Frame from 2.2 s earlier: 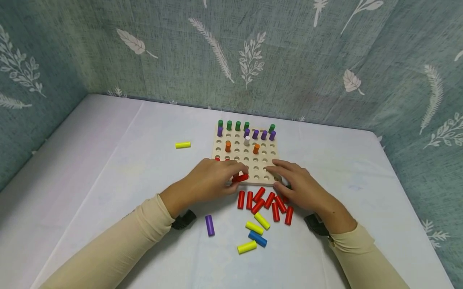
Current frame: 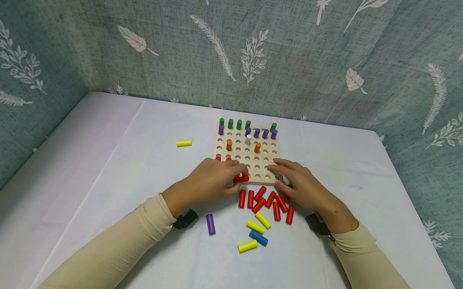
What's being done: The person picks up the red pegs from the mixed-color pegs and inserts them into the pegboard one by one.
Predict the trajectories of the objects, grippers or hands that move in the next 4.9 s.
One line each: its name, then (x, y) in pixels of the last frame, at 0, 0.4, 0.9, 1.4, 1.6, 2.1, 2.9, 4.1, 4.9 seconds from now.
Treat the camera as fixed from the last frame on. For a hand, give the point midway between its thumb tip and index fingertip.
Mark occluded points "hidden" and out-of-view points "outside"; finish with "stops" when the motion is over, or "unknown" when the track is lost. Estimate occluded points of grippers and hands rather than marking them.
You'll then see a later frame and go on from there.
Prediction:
red peg: (242, 179) (242, 180) (242, 180) (242, 180) (242, 180) (242, 181) (237, 167) (238, 169) (239, 172)
left hand: (237, 180) (237, 181) (238, 182) (238, 182) (238, 182) (237, 183) (233, 171) (235, 170) (235, 174)

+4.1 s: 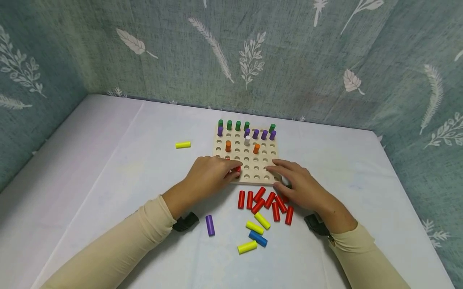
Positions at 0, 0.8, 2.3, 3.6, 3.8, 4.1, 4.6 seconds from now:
red peg: (241, 200) (241, 200) (241, 200) (247, 187) (247, 183) (245, 178) (244, 175)
left hand: (234, 172) (234, 175) (235, 198) (240, 190) (239, 186) (238, 181) (238, 176)

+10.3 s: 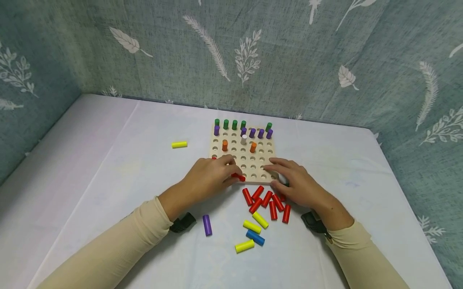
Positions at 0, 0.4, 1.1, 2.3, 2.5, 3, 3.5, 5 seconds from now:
red peg: (238, 177) (237, 175) (234, 164) stops
left hand: (233, 178) (233, 176) (229, 164) (231, 165) (232, 165) (243, 189) (243, 198) (241, 198)

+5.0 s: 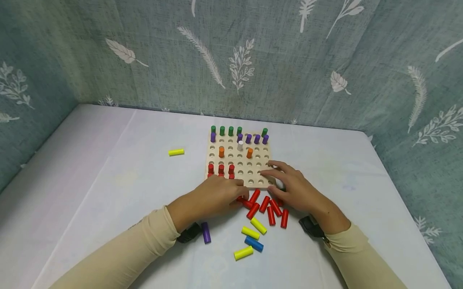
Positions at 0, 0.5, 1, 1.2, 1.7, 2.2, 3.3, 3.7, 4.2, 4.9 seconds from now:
red peg: (245, 203) (247, 194) (249, 183) (249, 180) (243, 167) (243, 162) (240, 169) stops
left hand: (238, 204) (240, 195) (243, 186) (242, 182) (236, 169) (235, 164) (235, 168) (236, 168) (239, 171) (218, 168)

